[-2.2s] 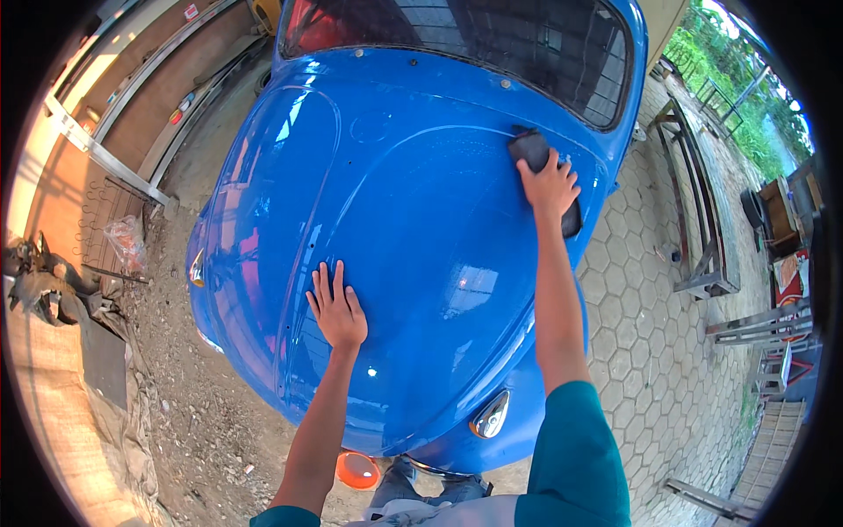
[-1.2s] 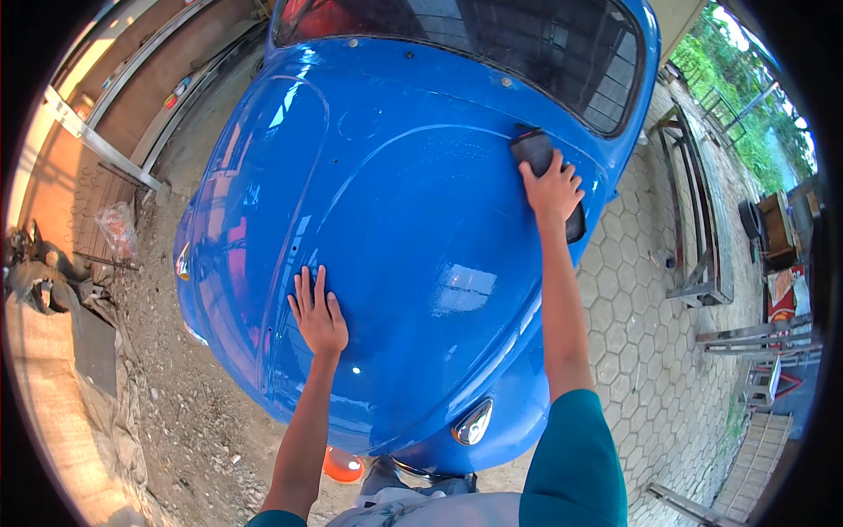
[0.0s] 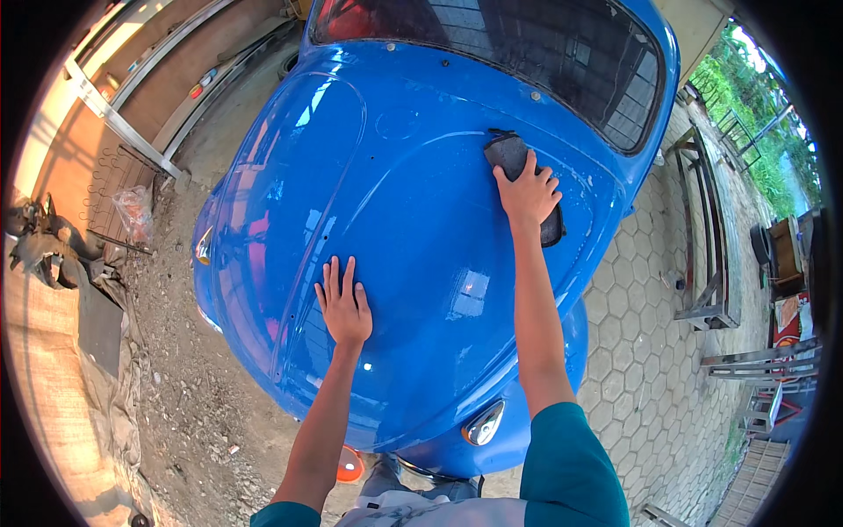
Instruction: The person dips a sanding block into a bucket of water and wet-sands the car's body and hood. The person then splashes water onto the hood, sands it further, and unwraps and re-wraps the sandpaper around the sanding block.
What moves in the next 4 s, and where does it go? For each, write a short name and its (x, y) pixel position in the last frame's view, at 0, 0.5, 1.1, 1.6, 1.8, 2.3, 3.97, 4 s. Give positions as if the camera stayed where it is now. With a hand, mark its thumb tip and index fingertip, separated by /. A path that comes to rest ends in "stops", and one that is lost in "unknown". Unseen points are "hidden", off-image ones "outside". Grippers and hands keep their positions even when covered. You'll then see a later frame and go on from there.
dark sandpaper sheet: (522, 183) (475, 271) (479, 201) (441, 392) (482, 353) (499, 343) (485, 131) (485, 131)
left hand: (356, 284)/(352, 259) (354, 290)/(349, 266) (358, 286)/(354, 260) (354, 276)/(349, 252) (364, 308)/(357, 283) (381, 338)/(376, 312) (422, 279)/(411, 251) (423, 278)/(413, 250)
right hand: (499, 172)/(534, 154) (451, 264)/(479, 230) (454, 199)/(480, 166) (416, 395)/(431, 364) (458, 350)/(488, 325) (493, 330)/(534, 314) (443, 130)/(466, 104) (445, 125)/(470, 100)

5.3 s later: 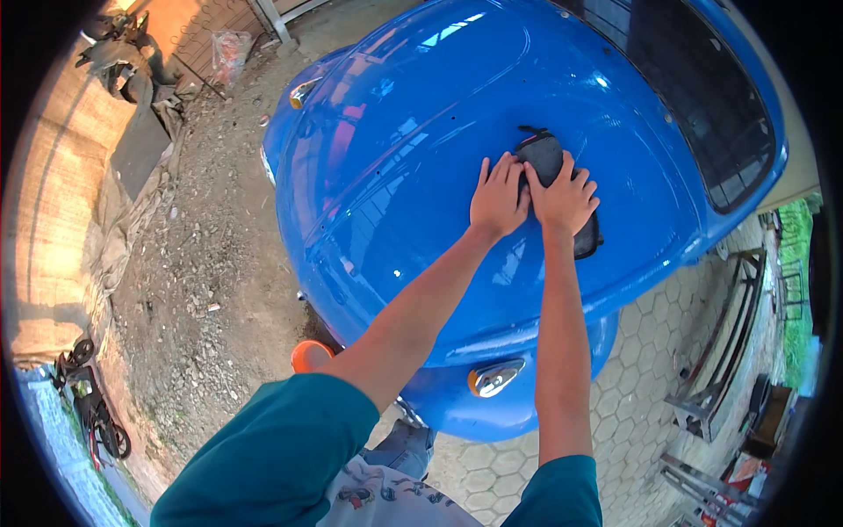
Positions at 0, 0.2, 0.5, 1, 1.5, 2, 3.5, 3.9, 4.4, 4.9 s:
dark sandpaper sheet: (558, 190) (532, 241) (470, 302) (453, 280) (453, 211) (372, 375) (335, 380) (432, 284) (406, 330) (369, 303)
left hand: (522, 189)/(521, 163) (490, 214)/(490, 186) (414, 281)/(420, 257) (297, 339)/(289, 326) (303, 382)/(301, 376) (290, 415)/(292, 415) (307, 345)/(324, 342) (338, 217)/(372, 207) (206, 324)/(217, 321) (202, 314)/(209, 320)
right hand: (529, 167)/(566, 155) (510, 224)/(551, 212) (446, 286)/(484, 272) (432, 268)/(459, 244) (436, 216)/(450, 177) (360, 376)/(374, 351) (349, 371)/(344, 364) (459, 273)/(426, 242) (433, 303)/(410, 295) (389, 271)/(384, 270)

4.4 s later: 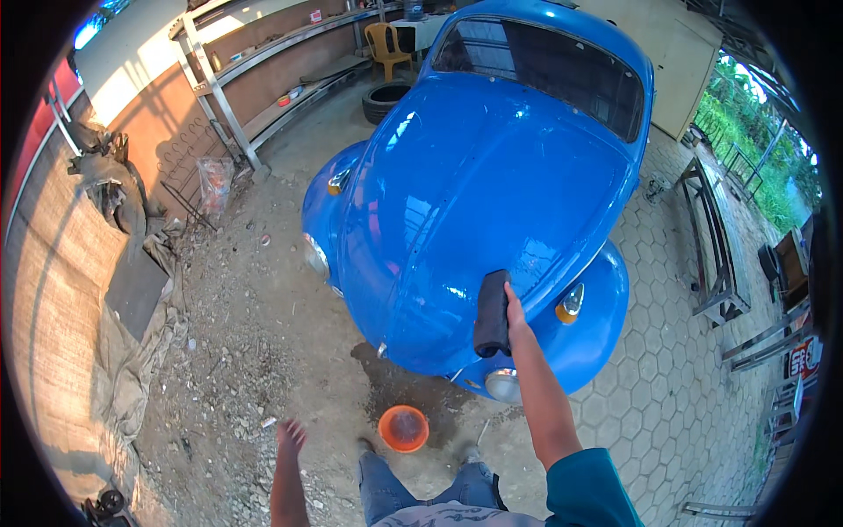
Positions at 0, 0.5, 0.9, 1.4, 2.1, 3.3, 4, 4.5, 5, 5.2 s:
dark sandpaper sheet: (493, 314) (455, 310) (422, 264) (443, 166) (481, 127) (430, 168) (417, 176) (417, 175) (426, 181) (428, 186)
left hand: (281, 419)/(290, 416) (265, 421)/(274, 425) (290, 304)/(294, 306) (381, 212)/(388, 197) (410, 159)/(412, 148) (411, 165)/(427, 160) (419, 164)/(438, 158) (435, 148)/(440, 149) (440, 149)/(441, 150) (443, 149)/(443, 150)
right hand: (504, 279)/(483, 289) (464, 274)/(454, 284) (402, 269)/(406, 240) (426, 171)/(428, 148) (464, 125)/(472, 110) (417, 202)/(421, 183) (430, 178)/(450, 169) (423, 177)/(444, 159) (428, 180)/(454, 172) (431, 182)/(453, 170)

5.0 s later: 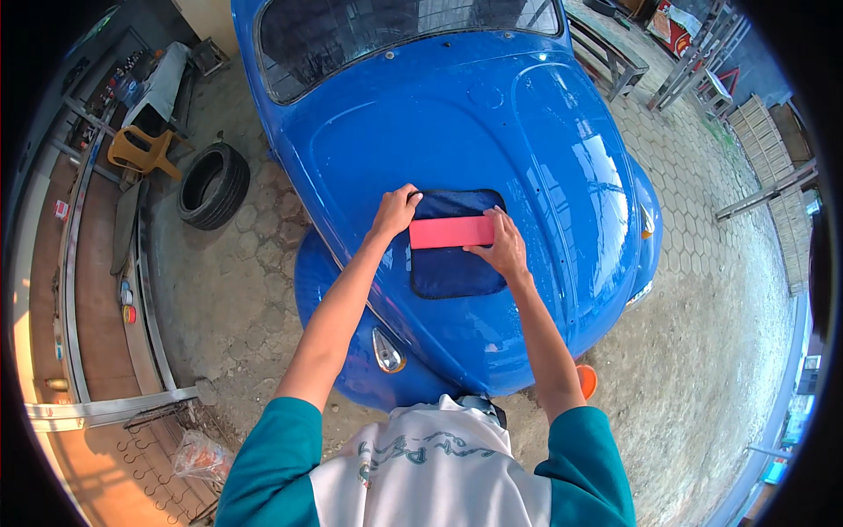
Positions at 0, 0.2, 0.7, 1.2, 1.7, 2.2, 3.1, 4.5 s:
pink sanding block: (452, 232) (460, 231) (461, 222) (459, 221) (451, 223) (462, 231) (466, 249) hidden
left hand: (427, 197)/(421, 195) (425, 192)/(419, 192) (426, 195)/(423, 192) (419, 201)/(418, 195) (421, 194)/(420, 188) (423, 196)/(423, 191) (426, 252)/(428, 245) (411, 244)/(411, 239)
right hand: (469, 247)/(490, 212) (476, 246)/(489, 213) (478, 241)/(491, 206) (486, 215)/(495, 179) (477, 240)/(471, 205) (480, 214)/(487, 186) (511, 243)/(509, 236) (500, 227)/(501, 220)

